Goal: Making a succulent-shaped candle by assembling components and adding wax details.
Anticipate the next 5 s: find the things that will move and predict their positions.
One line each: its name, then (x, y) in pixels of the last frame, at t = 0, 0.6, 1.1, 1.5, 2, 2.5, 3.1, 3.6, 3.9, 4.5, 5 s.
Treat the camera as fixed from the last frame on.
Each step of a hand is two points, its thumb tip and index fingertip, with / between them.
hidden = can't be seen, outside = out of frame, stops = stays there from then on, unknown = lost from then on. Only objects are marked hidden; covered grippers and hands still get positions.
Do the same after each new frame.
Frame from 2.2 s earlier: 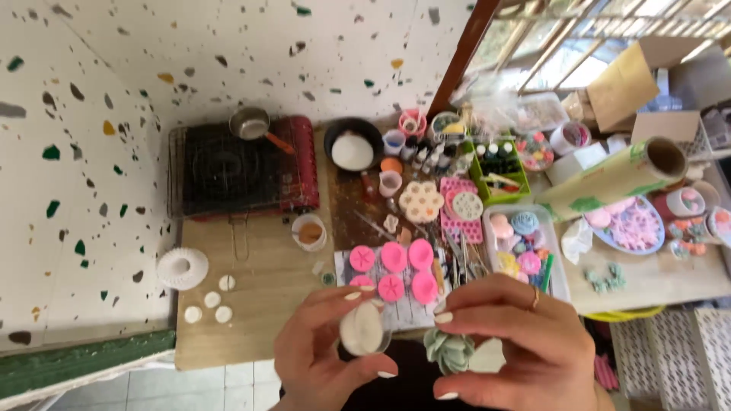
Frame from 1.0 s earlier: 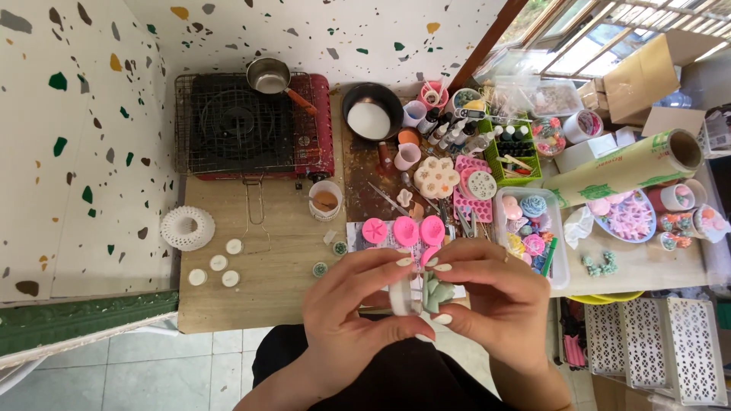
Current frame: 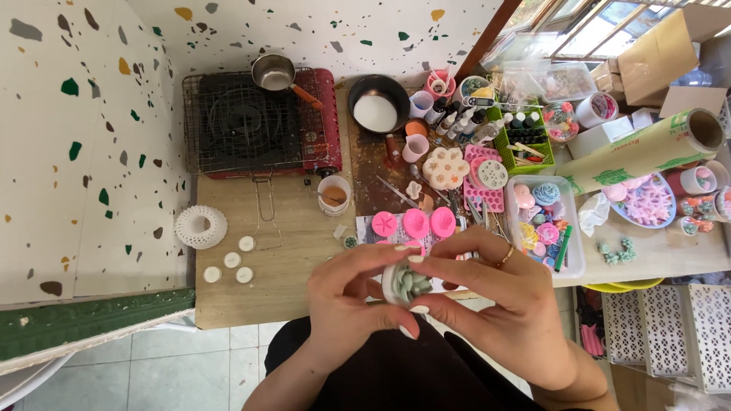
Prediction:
white tealight candle in clear cup: (394, 284) (394, 268) (375, 254) (368, 245) (366, 239) (365, 229) (363, 223) (359, 215) (362, 219) stops
green wax succulent: (411, 283) (405, 268) (376, 253) (379, 247) (375, 241) (377, 229) (376, 223) (369, 215) (372, 220) (377, 222) (379, 225)
left hand: (412, 322)/(402, 248) (407, 300)/(401, 237) (357, 273)/(379, 223) (364, 259)/(379, 222) (371, 251)/(373, 220) (374, 240)/(368, 211) (371, 235)/(366, 205) (371, 231)/(362, 199) (374, 235)/(363, 201) stops
right hand: (419, 303)/(416, 263) (421, 283)/(424, 268) (495, 207)/(500, 194) (393, 262)/(389, 230) (386, 256)/(381, 227) (385, 240)/(383, 217) (387, 233)/(383, 212) (377, 225)/(376, 203) (376, 225)/(375, 207) (387, 231)/(382, 209) (387, 235)/(387, 213)

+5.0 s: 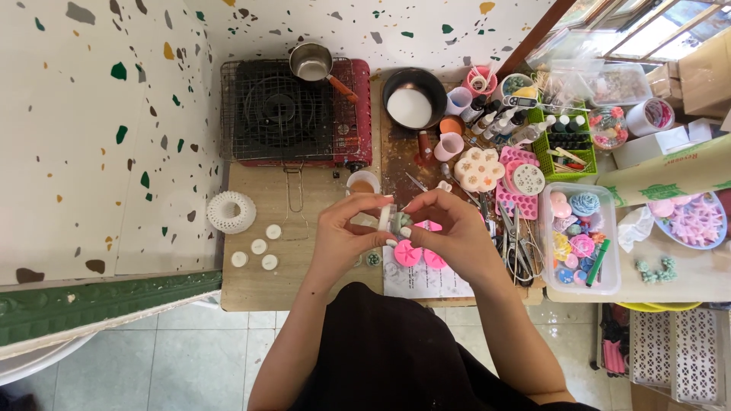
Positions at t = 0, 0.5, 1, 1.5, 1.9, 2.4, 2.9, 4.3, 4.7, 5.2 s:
white tealight candle in clear cup: (387, 219) (369, 199) (333, 202) (324, 191) (327, 191) (330, 193) (329, 194) (388, 198) (391, 202) (393, 207)
green wax succulent: (403, 223) (370, 226) (331, 225) (318, 215) (323, 214) (324, 216) (323, 217) (377, 223) (379, 227) (382, 231)
clear plastic pipette: (418, 184) (418, 184) (429, 188) (434, 164) (391, 171) (377, 176) (378, 177) (465, 191) (473, 189) (472, 189)
left hand: (395, 238)/(390, 199) (346, 196)/(373, 189) (316, 205)/(329, 186) (302, 191)/(319, 177) (310, 192)/(323, 176) (311, 194)/(325, 177) (310, 194)/(325, 177) (366, 196)/(392, 178) (363, 198)/(397, 184) (361, 197)/(407, 192)
right hand: (411, 234)/(413, 212) (403, 213)/(405, 203) (440, 203)/(448, 196) (442, 193)/(450, 190) (406, 176)/(407, 170) (382, 178)/(387, 178) (385, 178)/(390, 178) (526, 194)/(522, 178) (533, 193)/(532, 177) (531, 193)/(531, 178)

